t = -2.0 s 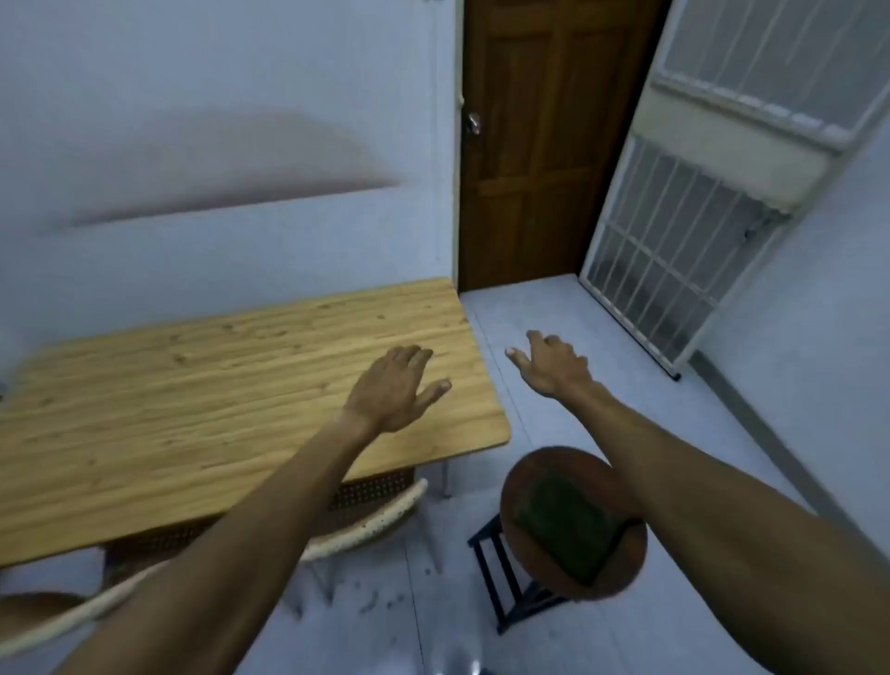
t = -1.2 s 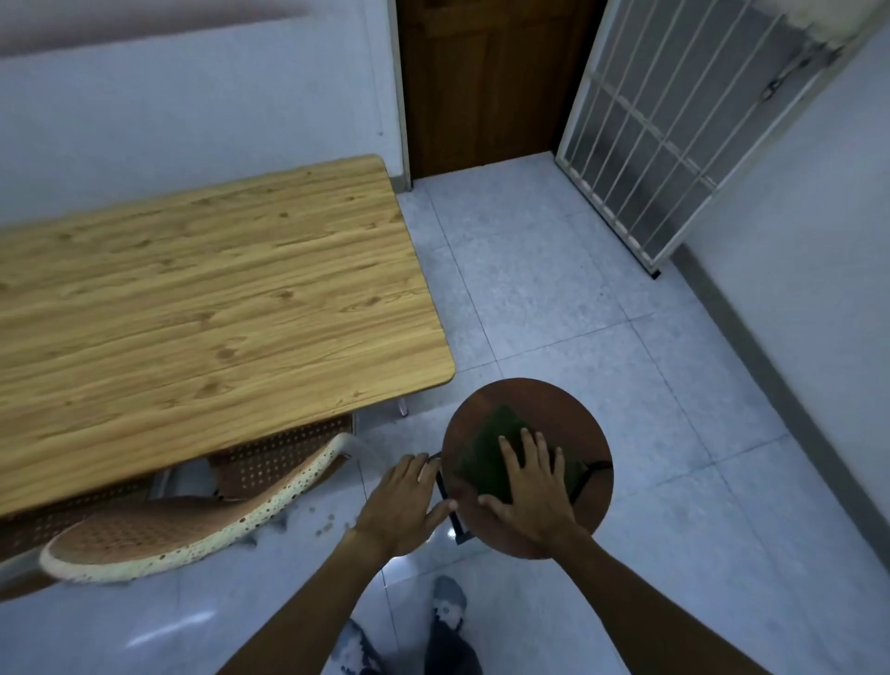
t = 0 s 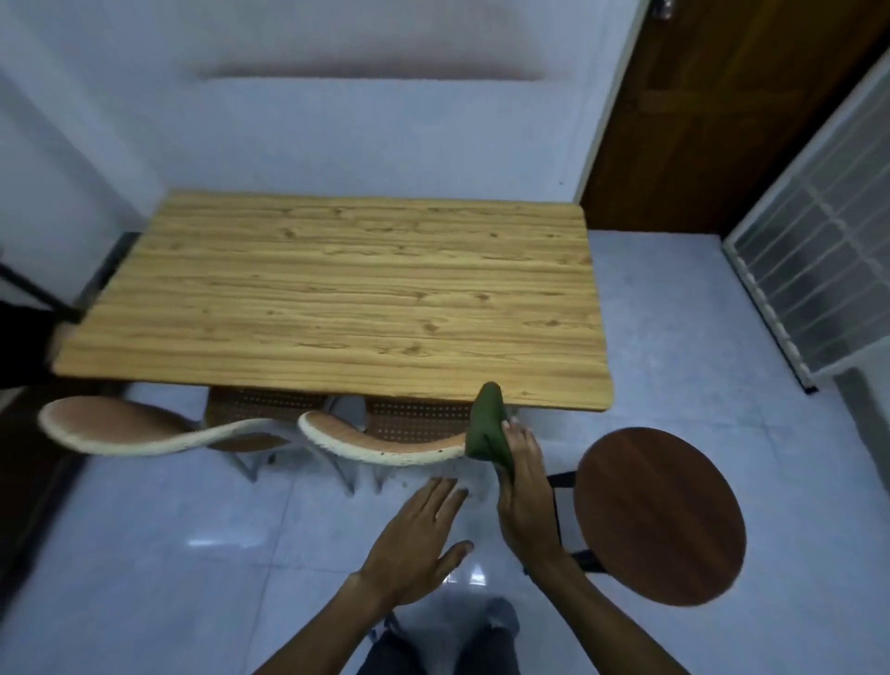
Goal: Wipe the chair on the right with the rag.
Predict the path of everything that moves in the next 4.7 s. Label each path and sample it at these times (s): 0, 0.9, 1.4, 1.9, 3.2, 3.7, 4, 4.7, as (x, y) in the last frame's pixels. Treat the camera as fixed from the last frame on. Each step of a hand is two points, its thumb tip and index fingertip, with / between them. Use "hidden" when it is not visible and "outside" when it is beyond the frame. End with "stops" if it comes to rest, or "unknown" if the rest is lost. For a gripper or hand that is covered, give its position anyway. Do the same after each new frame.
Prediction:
dark green rag: (488, 427) (310, 436) (288, 415) (283, 411) (364, 445) (423, 428) (456, 419) (469, 414)
left hand: (472, 539)/(462, 488) (261, 464)/(262, 424) (250, 450)/(250, 413) (237, 453)/(235, 409) (311, 492)/(308, 435) (347, 498)/(349, 439) (353, 497)/(355, 432) (353, 508)/(356, 433)
right hand: (506, 463)/(509, 418) (311, 486)/(314, 444) (295, 435)/(296, 413) (295, 435)/(294, 406) (370, 490)/(368, 449) (422, 437)/(458, 433) (465, 430)/(497, 417) (494, 417)/(487, 419)

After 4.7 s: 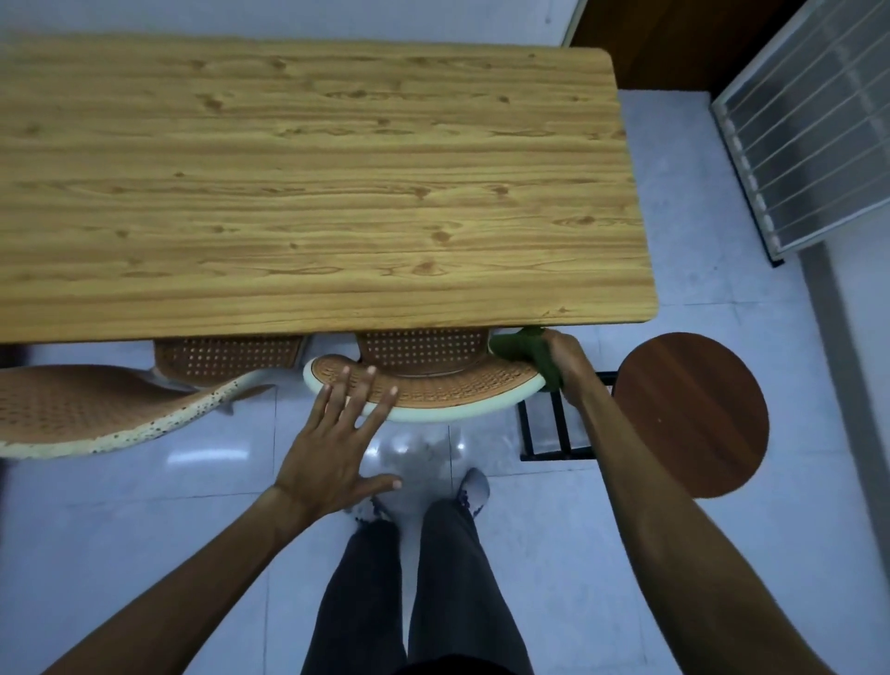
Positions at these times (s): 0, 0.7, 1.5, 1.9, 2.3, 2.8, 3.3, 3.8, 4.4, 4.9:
dark green rag: (531, 353) (460, 402) (490, 394) (378, 384) (449, 370) (486, 401) (397, 381) (487, 375) (398, 371) (485, 381)
left hand: (408, 478)/(389, 389) (409, 472)/(384, 385) (409, 491)/(371, 403) (407, 485)/(373, 401) (407, 480)/(374, 402) (397, 439)/(368, 369) (386, 400)/(354, 360) stops
right hand: (539, 345)/(527, 346) (431, 430)/(454, 385) (458, 391)/(458, 377) (340, 363)/(351, 382) (428, 373)/(456, 363) (448, 403)/(444, 374) (361, 351)/(378, 362) (454, 366)/(455, 362) (388, 354)/(399, 366) (444, 371)/(448, 366)

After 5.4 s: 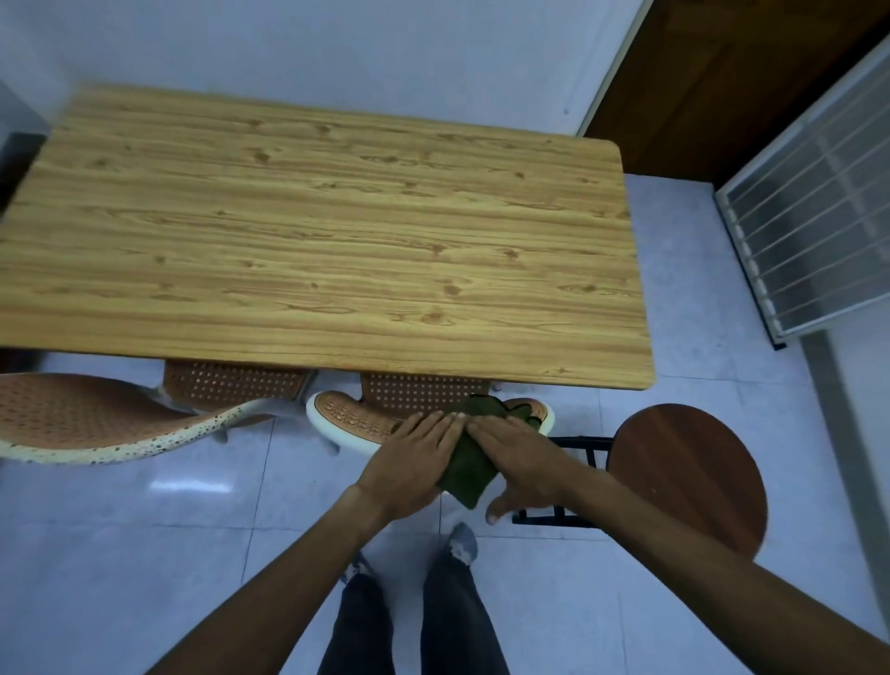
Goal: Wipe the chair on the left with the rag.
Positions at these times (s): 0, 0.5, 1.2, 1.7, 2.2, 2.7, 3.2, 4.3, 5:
dark green rag: (480, 445) (424, 451) (312, 445) (79, 430) outside outside outside outside outside
left hand: (451, 480)/(458, 423) (382, 502)/(399, 445) (206, 515)/(222, 427) (11, 419)/(55, 376) outside outside outside outside outside
right hand: (480, 514)/(462, 422) (422, 492)/(420, 433) (323, 470)/(319, 419) (150, 442)/(113, 384) (8, 462)/outside outside outside outside outside

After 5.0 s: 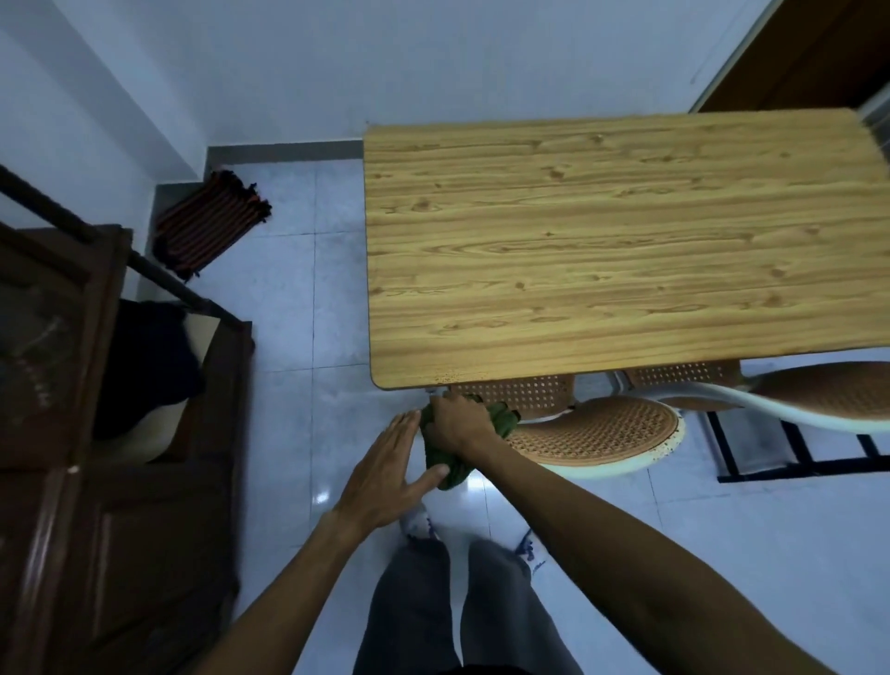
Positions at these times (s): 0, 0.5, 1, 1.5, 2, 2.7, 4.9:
dark green rag: (466, 438) (606, 466) (589, 461) (656, 428) (661, 407) (599, 462) hidden
left hand: (448, 465)/(417, 408) (502, 485)/(464, 418) (562, 507)/(533, 444) (558, 478)/(519, 433) (546, 472)/(514, 430) (542, 463)/(510, 435) (571, 493)/(522, 416)
right hand: (431, 420)/(439, 410) (604, 482)/(594, 441) (572, 461)/(597, 442) (655, 409)/(667, 399) (658, 384)/(645, 391) (575, 457)/(605, 437) unknown

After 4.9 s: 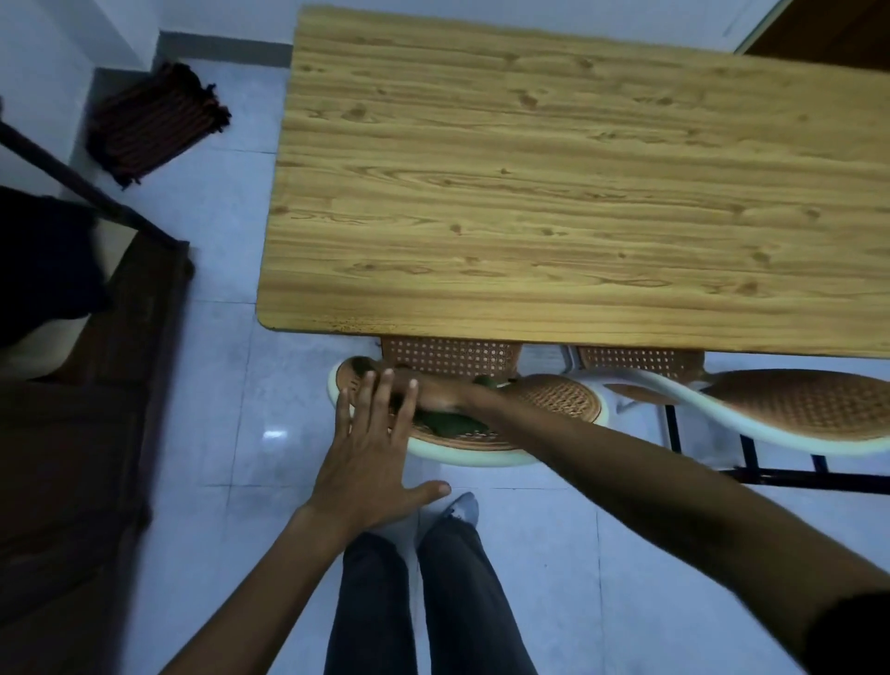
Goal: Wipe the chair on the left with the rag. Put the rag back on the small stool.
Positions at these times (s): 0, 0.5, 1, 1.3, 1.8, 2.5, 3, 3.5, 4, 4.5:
dark green rag: hidden (544, 414) (474, 395) (526, 415) (527, 441) (844, 581) outside outside outside outside
left hand: (450, 479)/(413, 381) (439, 454)/(411, 390) (440, 450)/(408, 390) (440, 452)/(408, 392) (440, 458)/(409, 399) (861, 629)/(881, 476) outside outside outside outside

